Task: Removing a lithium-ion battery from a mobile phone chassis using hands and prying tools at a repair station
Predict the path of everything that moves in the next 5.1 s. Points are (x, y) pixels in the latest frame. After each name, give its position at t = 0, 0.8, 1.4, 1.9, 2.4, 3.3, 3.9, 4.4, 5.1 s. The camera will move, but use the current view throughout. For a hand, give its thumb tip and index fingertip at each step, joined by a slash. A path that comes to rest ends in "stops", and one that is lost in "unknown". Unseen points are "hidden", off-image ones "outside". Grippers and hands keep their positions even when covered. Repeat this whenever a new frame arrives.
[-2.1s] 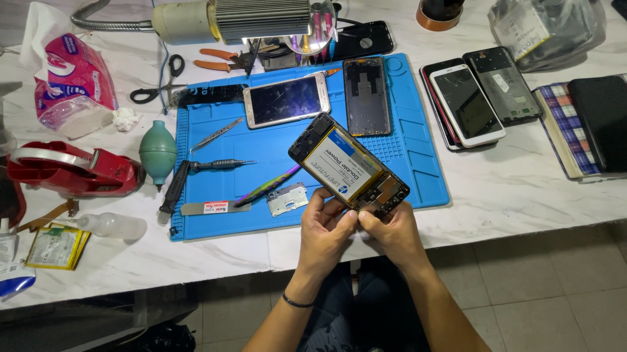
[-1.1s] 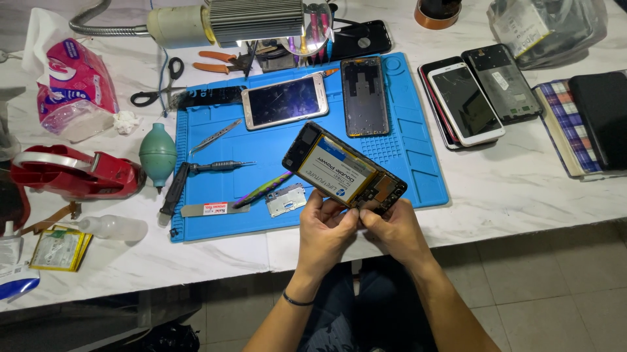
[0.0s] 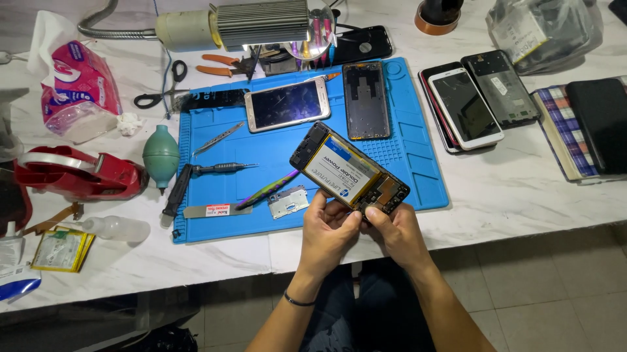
opened phone with exposed battery: (350, 171) (347, 189) (351, 230) (380, 211) (364, 222) (369, 229) (365, 227) (359, 236) (358, 235)
left hand: (359, 212)/(347, 190) (329, 233)/(317, 207) (349, 271)/(340, 201) (390, 242)/(355, 195) (296, 215)/(291, 189) (295, 219)/(274, 200) (288, 215)/(279, 197) (336, 194)/(335, 180) (333, 194)/(332, 182)
right hand: (361, 200)/(360, 215) (369, 218)/(355, 201) (376, 227)/(366, 236) (377, 209)/(357, 185) (370, 209)/(337, 185) (388, 187)/(334, 203) (363, 201)/(372, 168) (361, 216)/(354, 193) (361, 215)/(356, 200)

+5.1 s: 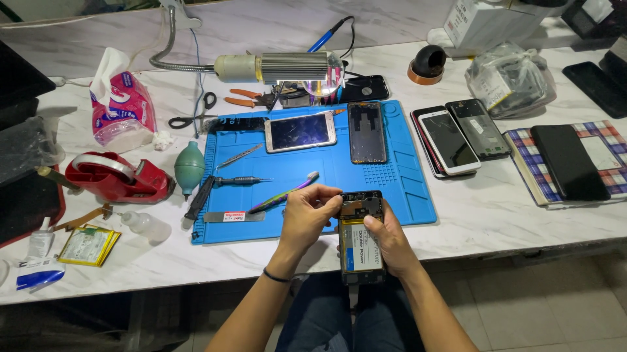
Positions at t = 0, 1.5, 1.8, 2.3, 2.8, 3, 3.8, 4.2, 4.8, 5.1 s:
small silver and black motherboard cover plate: hidden (354, 200) (345, 183) (360, 204) (359, 205) (360, 205) (359, 205) (358, 207) (355, 213) (356, 213)
left hand: (341, 201)/(341, 192) (346, 213)/(342, 185) (343, 199)/(333, 164) (353, 215)/(355, 181) (352, 219)/(355, 179) (354, 219)/(357, 178) (337, 197)/(340, 194) (337, 194)/(339, 196) (366, 195)/(367, 198) (371, 198)/(370, 198)
right hand: (365, 217)/(361, 207) (364, 224)/(380, 175) (365, 226)/(379, 171) (368, 233)/(377, 182) (368, 225)/(374, 184) (371, 218)/(376, 179) (370, 214)/(373, 180) (369, 214)/(371, 181) (365, 216)/(377, 178) (367, 215)/(383, 176)

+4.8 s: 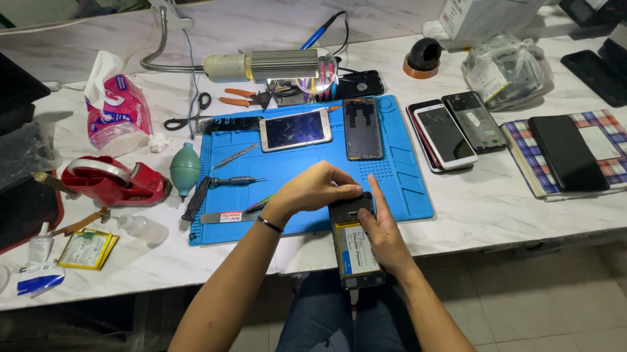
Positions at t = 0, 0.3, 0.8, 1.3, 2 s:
left hand: (361, 191)/(362, 194) (366, 194)/(366, 194) (367, 195)/(365, 196) (372, 195)/(369, 194) (343, 205)/(345, 198)

